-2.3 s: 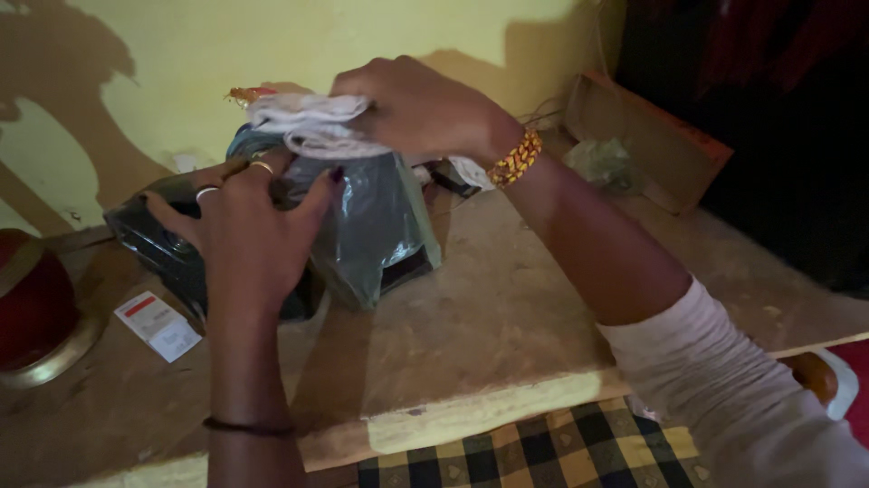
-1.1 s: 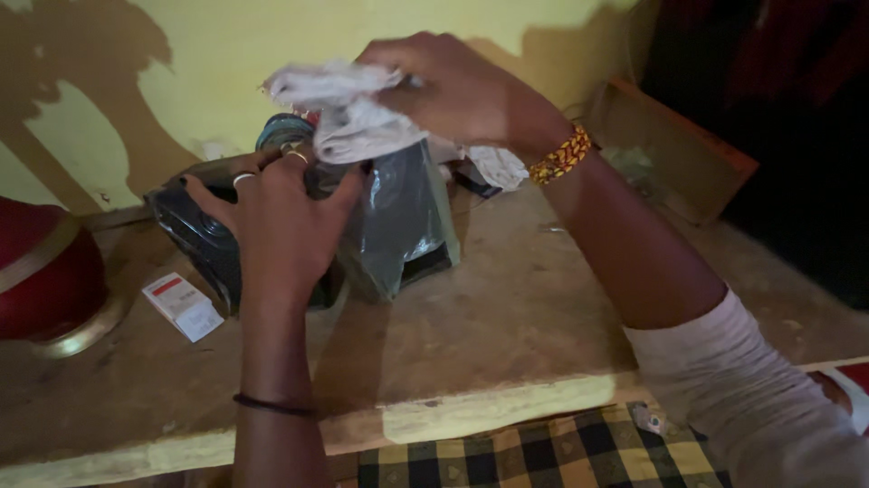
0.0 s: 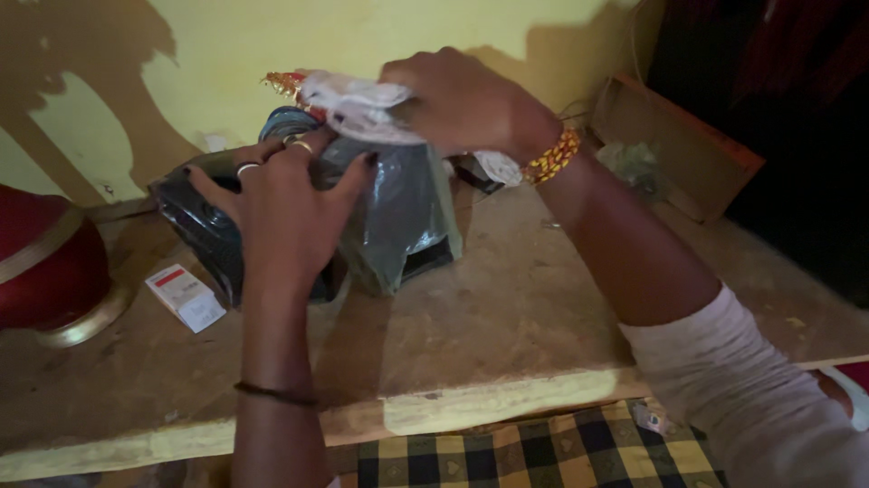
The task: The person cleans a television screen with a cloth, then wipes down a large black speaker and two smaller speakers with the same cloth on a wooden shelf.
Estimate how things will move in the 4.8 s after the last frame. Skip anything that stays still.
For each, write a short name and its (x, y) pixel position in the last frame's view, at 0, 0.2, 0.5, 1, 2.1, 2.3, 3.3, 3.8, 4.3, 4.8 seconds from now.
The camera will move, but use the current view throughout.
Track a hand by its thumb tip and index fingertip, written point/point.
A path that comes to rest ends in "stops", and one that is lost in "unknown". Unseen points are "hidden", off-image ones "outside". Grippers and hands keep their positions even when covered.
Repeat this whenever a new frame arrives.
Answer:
white cloth: (356, 108) (366, 101) (362, 109) (342, 110) (383, 66) (354, 115) (341, 80) (369, 79) (389, 100) (382, 114)
left hand: (366, 168)/(322, 161) (371, 168)/(327, 150) (368, 170)/(324, 156) (366, 170)/(323, 169) (367, 168)/(331, 135) (367, 175)/(325, 166) (366, 175)/(329, 147) stops
right hand: (398, 115)/(390, 100) (395, 97)/(388, 75) (404, 119)/(392, 99) (385, 112)/(366, 88) (401, 49)/(391, 12) (388, 111)/(382, 105) (380, 79)/(366, 46) (393, 82)/(383, 48) (415, 103)/(414, 87) (416, 121)/(403, 99)

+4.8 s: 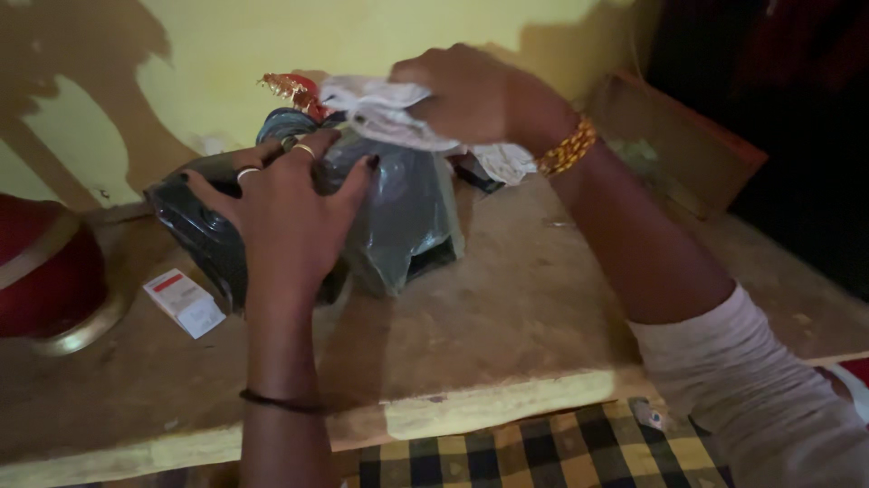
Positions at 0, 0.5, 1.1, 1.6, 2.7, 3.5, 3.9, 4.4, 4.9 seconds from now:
white cloth: (377, 110) (333, 120) (322, 124) (334, 91) (350, 85) (365, 102) (324, 117) (220, 117) (160, 124)
small black speaker: (223, 240) (223, 240) (223, 240) (223, 240) (223, 240) (223, 240) (223, 240) (223, 240) (283, 243)
left hand: (368, 169)/(325, 138) (364, 173)/(318, 167) (362, 175)/(317, 185) (360, 174)/(320, 146) (361, 170)/(322, 149) (366, 168)/(323, 142) (359, 171)/(315, 145) (281, 168)/(165, 123) (297, 178)/(183, 151)
right hand: (413, 117)/(398, 95) (383, 125)/(357, 100) (361, 131)/(345, 101) (367, 88)/(356, 42) (379, 89)/(380, 57) (392, 105)/(391, 92) (362, 121)/(345, 83) (230, 103)/(177, 53) (229, 147)/(188, 120)

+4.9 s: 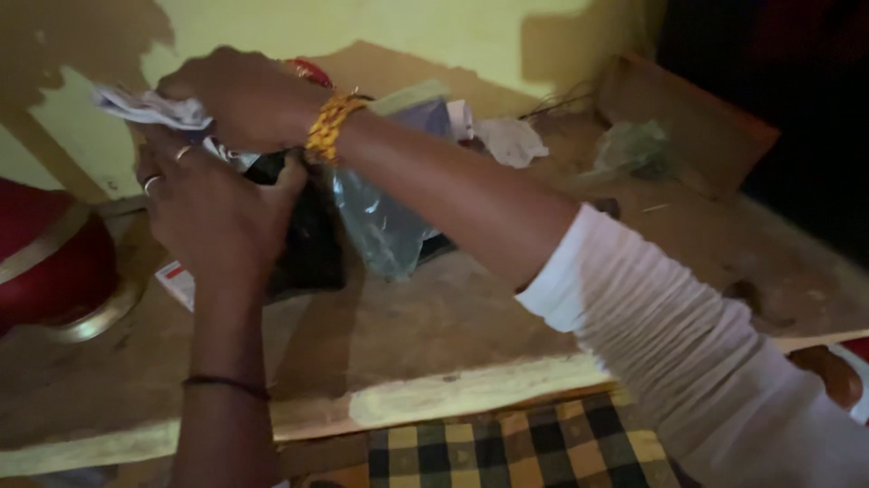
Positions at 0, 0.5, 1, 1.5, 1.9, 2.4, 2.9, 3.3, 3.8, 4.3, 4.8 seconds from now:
white cloth: (163, 114) (199, 123) (196, 139) (188, 148) (228, 193) (189, 179) (182, 199) (236, 298) (228, 217) (237, 260) (240, 288)
small black speaker: (288, 230) (285, 224) (255, 209) (264, 217) (268, 182) (267, 182) (266, 183) (246, 213) (256, 194) (243, 207) (251, 216)
left hand: (300, 166)/(186, 140) (299, 166)/(91, 89) (310, 207)/(144, 208) (318, 211)/(188, 193) (299, 205)/(203, 203) (311, 236)/(281, 217) (332, 259)/(286, 220) (186, 229)/(116, 179) (182, 127)/(216, 158) (120, 125)/(194, 129) (128, 122)/(205, 154)
right hand: (232, 136)/(190, 110) (239, 155)/(221, 138) (261, 145)/(222, 145) (274, 180)/(225, 195) (288, 259)/(253, 236) (253, 279)/(204, 253) (282, 283)/(206, 264) (305, 319)/(268, 328) (295, 276)/(233, 288) (301, 283)/(247, 291) (291, 296)/(239, 297)

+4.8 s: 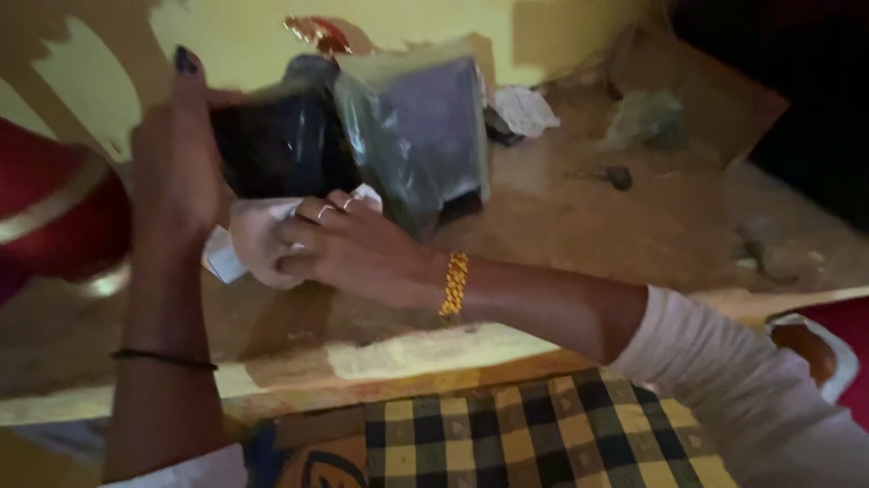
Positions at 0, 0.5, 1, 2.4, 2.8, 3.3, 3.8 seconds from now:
white cloth: (269, 237) (251, 86) (250, 79) (263, 69) (259, 93) (256, 68) (240, 83)
small black speaker: (285, 163) (302, 180) (304, 170) (309, 181) (316, 176) (305, 170) (304, 167)
left hand: (173, 57)/(236, 101) (192, 48)/(222, 101) (202, 54)/(170, 30) (256, 110)/(179, 65) (282, 116)/(211, 72) (299, 152)/(215, 87) (310, 157)/(224, 100)
right hand: (318, 247)/(268, 245) (289, 102)/(255, 90) (293, 78)/(278, 72) (323, 131)/(274, 108) (293, 105)/(253, 78) (319, 87)/(261, 53) (282, 91)/(253, 76)

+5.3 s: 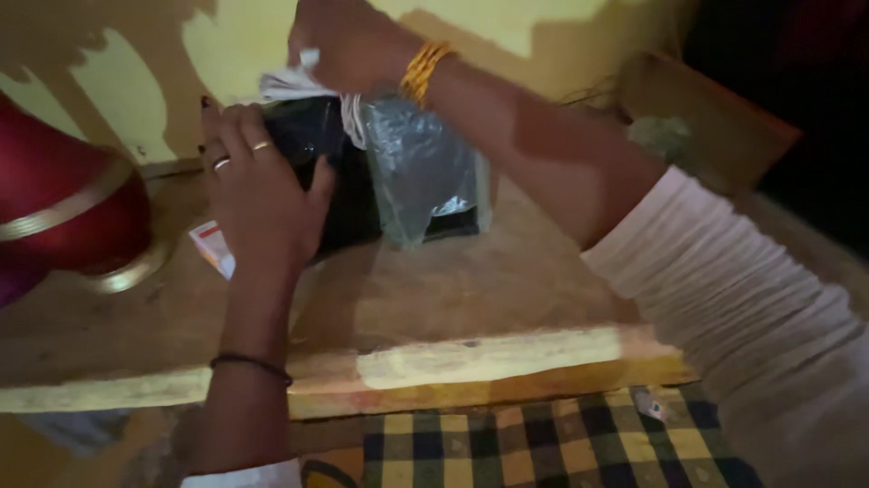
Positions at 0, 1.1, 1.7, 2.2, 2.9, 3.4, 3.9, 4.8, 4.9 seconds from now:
white cloth: (301, 84) (286, 85) (268, 97) (279, 88) (271, 81) (288, 85) (290, 86) (292, 97) (276, 81)
small black speaker: (315, 169) (314, 155) (314, 165) (308, 156) (304, 158) (301, 159) (302, 157) (306, 163) (272, 152)
left hand: (324, 164)/(244, 108) (355, 148)/(234, 102) (359, 150)/(217, 124) (358, 150)/(222, 122) (332, 144)/(225, 118) (351, 152)/(219, 125) (367, 158)/(227, 128) (361, 157)/(223, 130) (343, 151)/(227, 122)
right hand: (311, 71)/(289, 59) (304, 87)/(285, 67) (283, 135)/(265, 102) (300, 113)/(276, 97) (293, 122)/(278, 107) (307, 113)/(296, 103) (320, 121)/(316, 101) (315, 118)/(306, 99) (293, 130)/(279, 108)

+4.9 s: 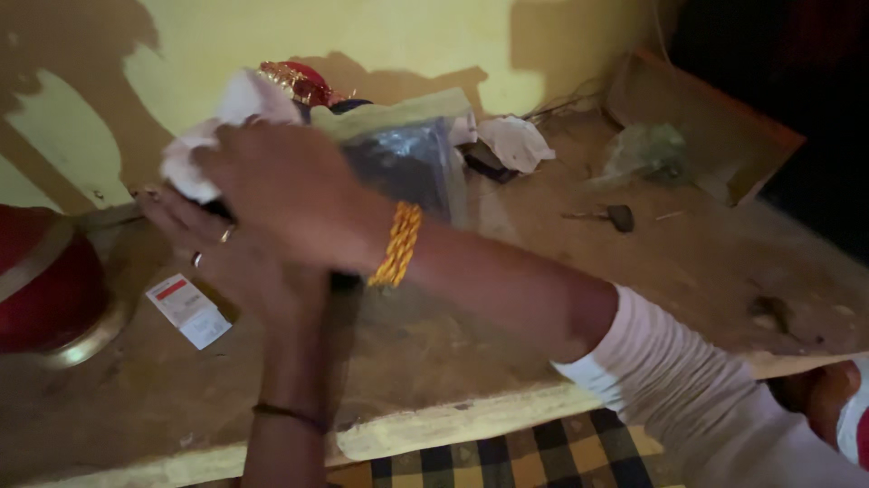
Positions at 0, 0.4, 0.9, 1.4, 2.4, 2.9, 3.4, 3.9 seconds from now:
white cloth: (220, 133) (221, 134) (221, 132) (216, 140) (231, 142) (232, 139) (209, 128) (237, 138)
small black speaker: (224, 210) (227, 211) (224, 211) (242, 214) (257, 216) (256, 215) (227, 212) (251, 213)
left hand: (307, 198)/(166, 184) (319, 201)/(169, 184) (307, 199)/(158, 188) (311, 206)/(159, 192) (332, 204)/(157, 189) (316, 204)/(154, 189) (313, 199)/(160, 190) (323, 205)/(136, 193)
right hand: (245, 184)/(227, 162) (256, 186)/(232, 157) (256, 186)/(229, 155) (256, 175)/(231, 150) (266, 163)/(245, 141) (264, 170)/(241, 141) (241, 180)/(201, 163) (286, 162)/(250, 141)

